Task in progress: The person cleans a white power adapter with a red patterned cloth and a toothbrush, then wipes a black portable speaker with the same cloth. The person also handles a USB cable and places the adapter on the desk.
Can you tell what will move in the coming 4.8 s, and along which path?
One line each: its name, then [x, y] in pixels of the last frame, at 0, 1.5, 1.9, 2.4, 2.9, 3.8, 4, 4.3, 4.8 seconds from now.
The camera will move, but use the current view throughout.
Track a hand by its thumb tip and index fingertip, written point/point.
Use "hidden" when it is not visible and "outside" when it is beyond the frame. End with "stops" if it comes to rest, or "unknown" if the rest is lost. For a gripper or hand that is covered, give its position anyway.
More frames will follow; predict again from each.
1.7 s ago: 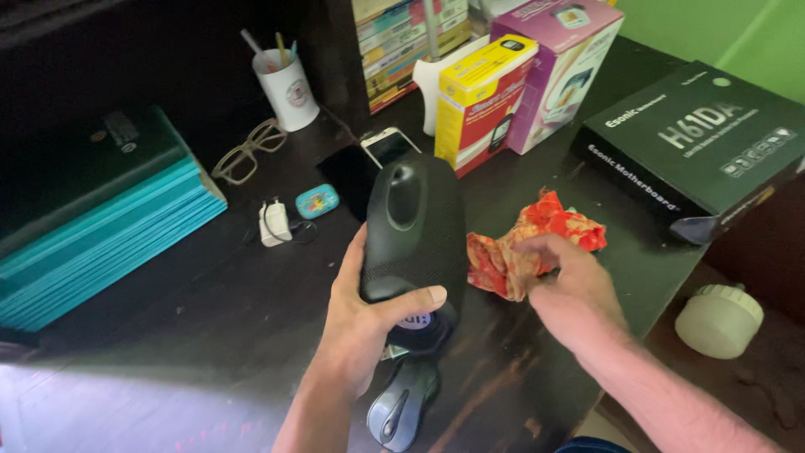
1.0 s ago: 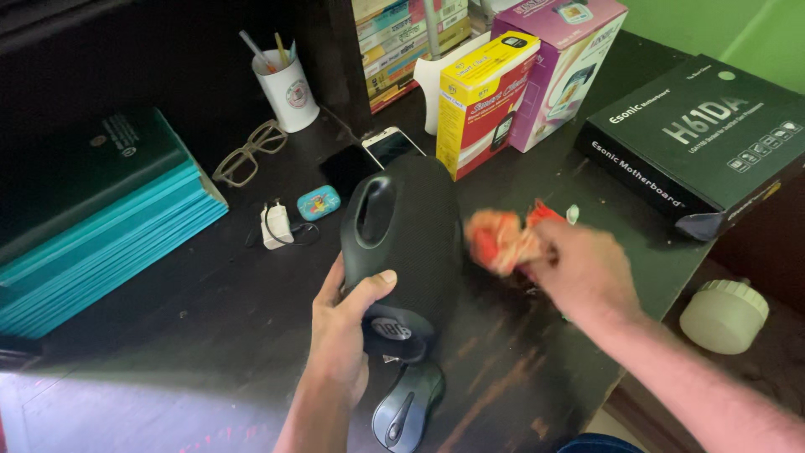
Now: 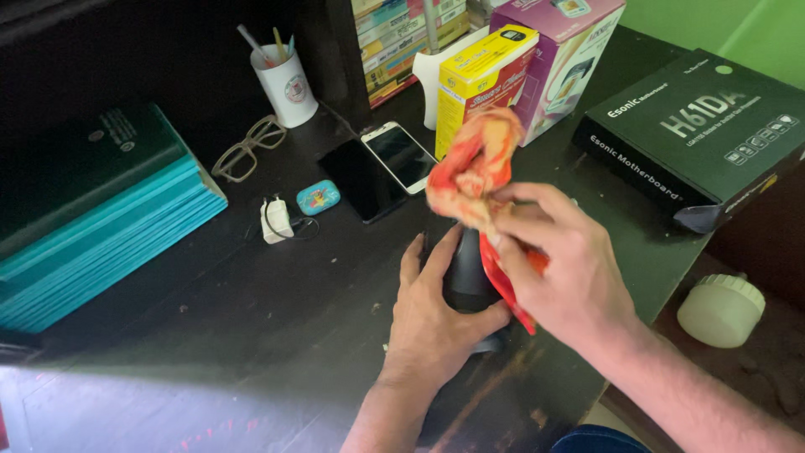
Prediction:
black portable speaker: [470, 258] [461, 253] [464, 244] [464, 241] [464, 233] [455, 245] [457, 242] stops
red patterned cloth: [482, 195] [440, 194] [441, 178] [468, 147] [527, 184] [418, 193] [423, 190] [431, 173] [460, 148]
left hand: [508, 313]/[455, 222] [492, 286]/[440, 212] [486, 291]/[440, 233] [487, 285]/[442, 232] [490, 281]/[416, 218] [492, 287]/[413, 223] [492, 286]/[404, 223] [493, 282]/[405, 222] [493, 289]/[409, 227]
right hand: [498, 236]/[494, 224] [448, 198]/[436, 182] [464, 172]/[447, 158] [493, 151]/[482, 139] [525, 163]/[528, 169] [440, 202]/[430, 200] [448, 183]/[431, 178] [459, 153]/[452, 167] [489, 153]/[483, 147]

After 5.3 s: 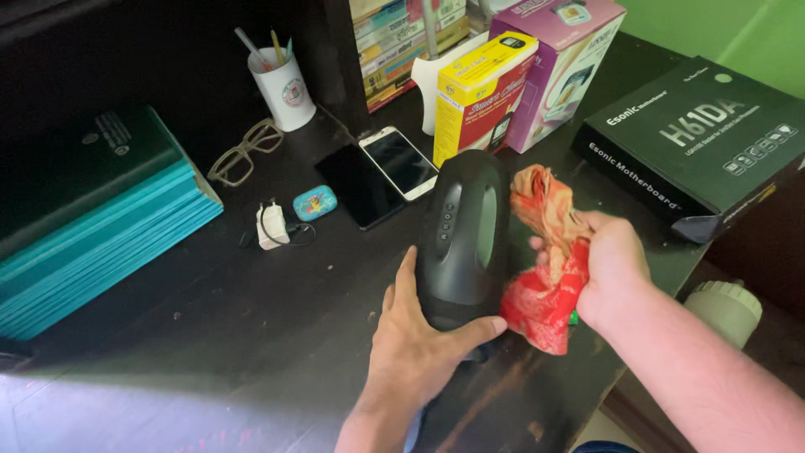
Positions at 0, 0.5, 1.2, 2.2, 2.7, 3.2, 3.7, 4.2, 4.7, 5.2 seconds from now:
black portable speaker: [465, 245] [467, 266] [480, 277] [465, 250] [464, 256] [481, 259] [472, 265] [469, 261] [473, 259] [462, 258]
red patterned cloth: [550, 255] [506, 244] [526, 244] [534, 220] [541, 204] [578, 257] [536, 226] [515, 228] [508, 205] [539, 230]
left hand: [501, 328]/[404, 241] [494, 373]/[459, 332] [459, 274]/[475, 184] [451, 265]/[412, 210] [482, 274]/[403, 210] [464, 275]/[407, 211] [459, 273]/[407, 215] [459, 274]/[404, 212] [463, 271]/[409, 212] [456, 275]/[401, 213]
right hand: [573, 212]/[548, 211] [506, 230]/[500, 214] [506, 269]/[534, 242] [426, 229]/[417, 210] [496, 217]/[496, 206] [579, 200]/[564, 202] [449, 218]/[429, 194] [444, 216]/[448, 205] [505, 146]/[491, 162] [448, 200]/[455, 201]

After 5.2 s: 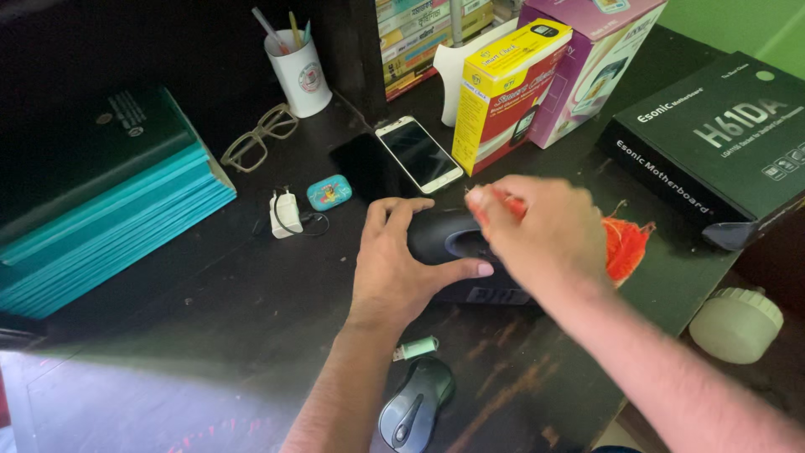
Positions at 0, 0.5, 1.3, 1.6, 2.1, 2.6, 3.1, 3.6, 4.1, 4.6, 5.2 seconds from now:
black portable speaker: [491, 258] [492, 252] [472, 235] [474, 242] [465, 243] [476, 241] [471, 261] [488, 255] stops
red patterned cloth: [579, 233] [678, 246] [498, 220] [471, 227] [500, 156] [571, 228] [566, 257] [580, 227] [562, 237] [594, 278] [547, 195]
left hand: [483, 276]/[427, 207] [449, 291]/[403, 203] [457, 260]/[413, 259] [454, 283]/[408, 278] [456, 287]/[384, 279] [455, 298]/[385, 270] [496, 297]/[436, 187] [550, 307]/[502, 191] [554, 302]/[486, 192] [549, 303]/[488, 186] [551, 307]/[495, 188]
right hand: [480, 195]/[486, 197] [753, 185]/[720, 185] [494, 255]/[480, 240] [463, 293]/[444, 244] [479, 198]/[476, 160] [524, 131]/[534, 160] [560, 157]/[549, 184] [564, 276]/[555, 225] [537, 214]/[537, 184] [564, 184]/[574, 199] [545, 224]/[532, 196]

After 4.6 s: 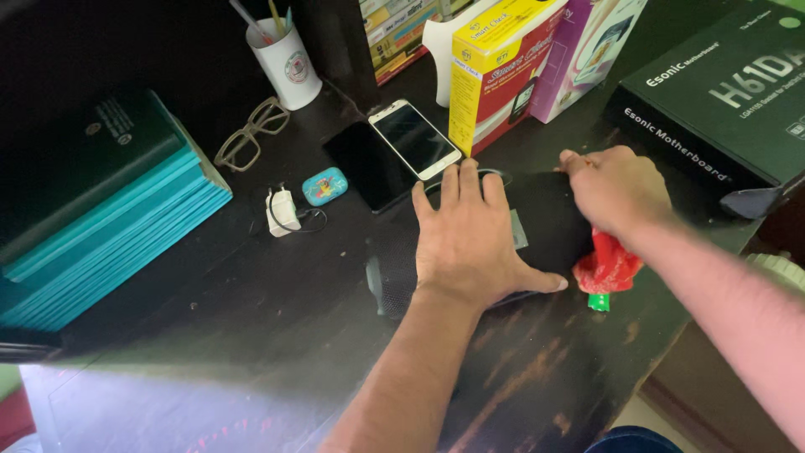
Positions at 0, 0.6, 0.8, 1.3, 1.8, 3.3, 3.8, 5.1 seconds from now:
red patterned cloth: [608, 258] [549, 176] [550, 204] [546, 205] [581, 177] [561, 187] [606, 163] [521, 178]
left hand: [557, 291]/[485, 170] [560, 294]/[493, 171] [555, 267]/[491, 175] [563, 289]/[486, 175] [562, 289]/[483, 171] [565, 294]/[490, 178] [507, 280]/[410, 203] [431, 310]/[396, 204]
right hand: [570, 160]/[582, 175] [548, 207]/[533, 177] [541, 265]/[520, 228] [524, 238]/[536, 166] [551, 157]/[561, 159] [554, 189]/[575, 184] [609, 154]/[607, 186] [508, 211]/[498, 183]

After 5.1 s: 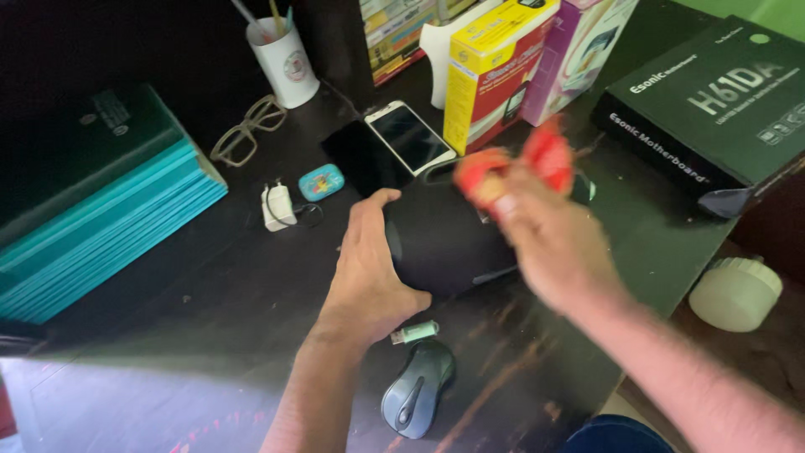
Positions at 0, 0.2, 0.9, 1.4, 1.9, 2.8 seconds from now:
black portable speaker: [478, 233] [497, 225] [492, 224] [491, 224] [502, 232] [493, 234]
red patterned cloth: [518, 170] [422, 201] [564, 147] [548, 151] [576, 177] [626, 138]
left hand: [430, 295]/[399, 191] [463, 265]/[428, 183] [438, 300]/[413, 206] [452, 311]/[410, 203] [525, 239]/[450, 171] [515, 224]/[450, 189]
right hand: [506, 200]/[496, 175] [418, 262]/[397, 219] [572, 143]/[575, 158] [556, 175]/[544, 156] [577, 217]/[574, 180] [628, 139]/[604, 129]

